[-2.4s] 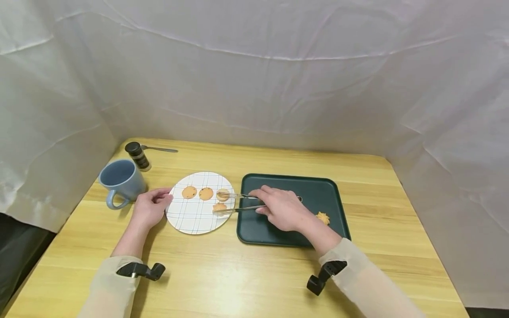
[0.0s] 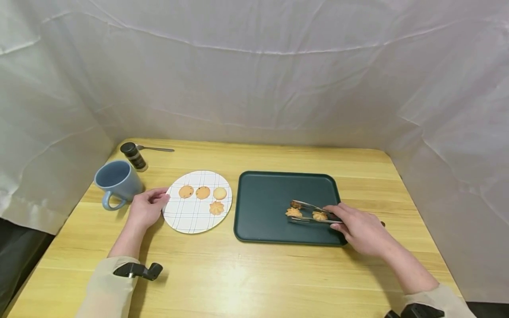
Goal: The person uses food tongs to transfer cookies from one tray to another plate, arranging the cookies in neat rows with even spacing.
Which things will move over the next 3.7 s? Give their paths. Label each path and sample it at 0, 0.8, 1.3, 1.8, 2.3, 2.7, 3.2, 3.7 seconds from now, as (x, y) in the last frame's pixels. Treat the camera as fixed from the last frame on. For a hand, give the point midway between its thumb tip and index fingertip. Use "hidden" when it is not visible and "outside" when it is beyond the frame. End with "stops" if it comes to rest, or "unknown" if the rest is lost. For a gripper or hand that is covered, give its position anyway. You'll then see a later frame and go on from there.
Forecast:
metal food tongs: (328, 216) (325, 212) (319, 207) (297, 201) (272, 198) (252, 200) (233, 201) (222, 201)
flower-shaped cookie: (294, 214) (291, 209) (285, 202) (263, 199) (239, 199) (221, 203) (203, 205) (194, 206)
right hand: (328, 217) (326, 214) (321, 209) (299, 204) (276, 201) (257, 201) (237, 202) (227, 200)

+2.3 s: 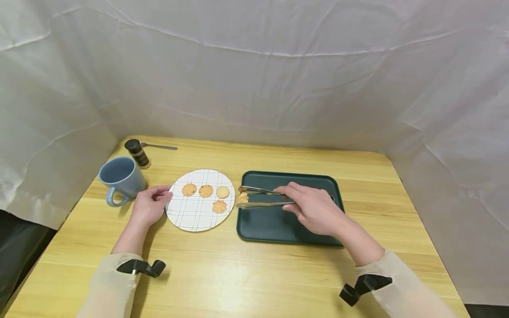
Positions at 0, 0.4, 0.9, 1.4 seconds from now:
metal food tongs: (276, 198) (256, 199) (237, 200) (226, 200)
flower-shaped cookie: (243, 198) (225, 201) (207, 203) (198, 204)
right hand: (280, 200) (261, 201) (241, 201) (231, 199)

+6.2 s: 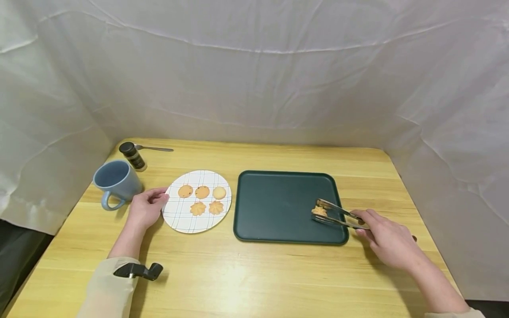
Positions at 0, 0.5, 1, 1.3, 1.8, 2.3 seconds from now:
metal food tongs: (354, 221) (349, 214) (329, 202) (317, 197) (297, 192) (275, 189)
flower-shaped cookie: (320, 212) (314, 205) (295, 197) (282, 193) (263, 189) (243, 188)
right hand: (354, 221) (348, 214) (330, 205) (318, 200) (299, 194) (278, 191)

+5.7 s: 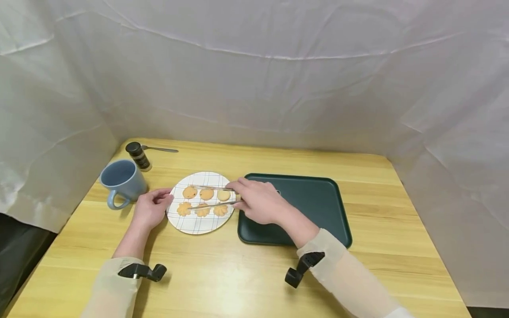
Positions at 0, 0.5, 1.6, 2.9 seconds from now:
metal food tongs: (225, 196) (271, 187) (345, 190) (370, 195)
right hand: (231, 197) (274, 189) (347, 192) (374, 198)

